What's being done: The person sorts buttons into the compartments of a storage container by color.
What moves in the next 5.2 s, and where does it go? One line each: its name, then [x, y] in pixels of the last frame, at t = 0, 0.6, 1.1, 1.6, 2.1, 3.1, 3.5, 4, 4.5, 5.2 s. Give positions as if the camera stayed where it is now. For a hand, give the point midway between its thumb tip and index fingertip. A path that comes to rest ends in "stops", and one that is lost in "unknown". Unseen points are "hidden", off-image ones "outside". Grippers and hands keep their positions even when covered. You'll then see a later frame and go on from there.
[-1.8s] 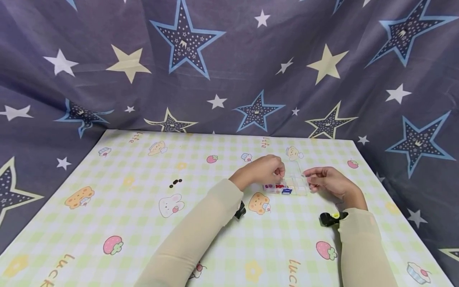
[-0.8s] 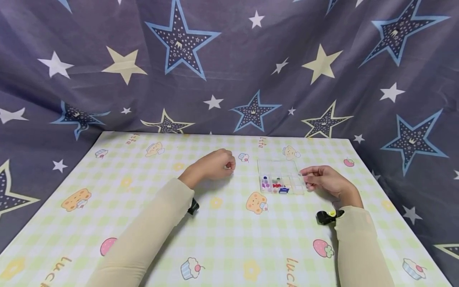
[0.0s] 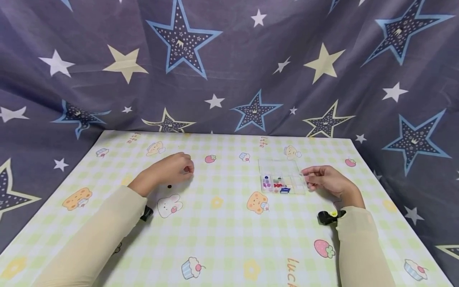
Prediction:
small dark button: [169, 187] [169, 187] [170, 186] [167, 187] [171, 186] [202, 177] [214, 173] [228, 171] [242, 169] [263, 169]
left hand: [187, 175] [166, 183] [165, 185] [161, 187] [164, 185] [194, 176] [207, 172] [220, 170] [233, 168] [253, 168]

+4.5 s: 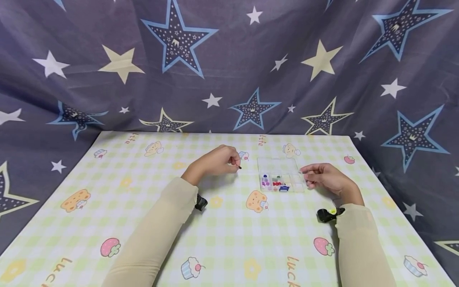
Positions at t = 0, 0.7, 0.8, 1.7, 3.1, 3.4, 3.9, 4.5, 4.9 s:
small dark button: [240, 168] [262, 167] [265, 168] [290, 178] hidden hidden hidden hidden hidden
left hand: [231, 167] [252, 167] [255, 167] [279, 177] [238, 169] [222, 169] [196, 173] [169, 180] [168, 181]

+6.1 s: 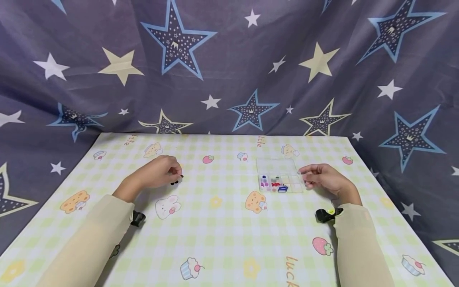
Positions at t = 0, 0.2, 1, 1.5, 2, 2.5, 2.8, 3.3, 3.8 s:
small dark button: [182, 176] [189, 174] [216, 169] [241, 166] [266, 170] [282, 176] [286, 180] [287, 184] [287, 184]
left hand: [176, 176] [182, 174] [209, 169] [234, 166] [257, 171] [273, 177] [277, 179] [270, 177] [241, 173]

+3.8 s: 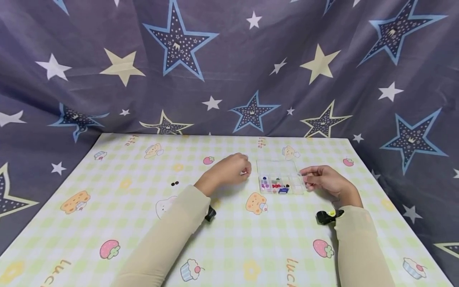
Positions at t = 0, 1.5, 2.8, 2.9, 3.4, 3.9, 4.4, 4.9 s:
small dark button: [173, 184] [173, 184] [174, 184] [174, 184] [172, 183] [185, 176] [210, 172] [235, 169]
left hand: [242, 174] [169, 181] [167, 184] [167, 184] [166, 184] [178, 176] [203, 171] [227, 169]

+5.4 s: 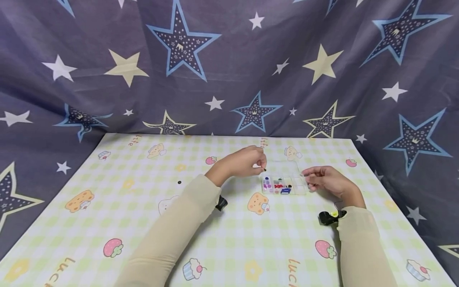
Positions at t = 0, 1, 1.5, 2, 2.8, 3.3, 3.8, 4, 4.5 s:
small dark button: [265, 170] [293, 180] [291, 187] stops
left hand: [256, 170] [284, 178] [277, 178] [245, 171] [191, 175] [176, 181] stops

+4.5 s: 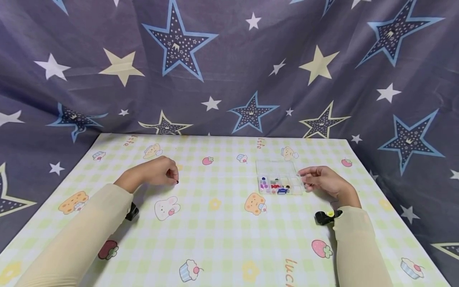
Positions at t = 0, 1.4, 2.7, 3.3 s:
small dark button: [177, 182] [202, 172] [264, 170] [283, 175]
left hand: [171, 181] [195, 172] [255, 169] [274, 174]

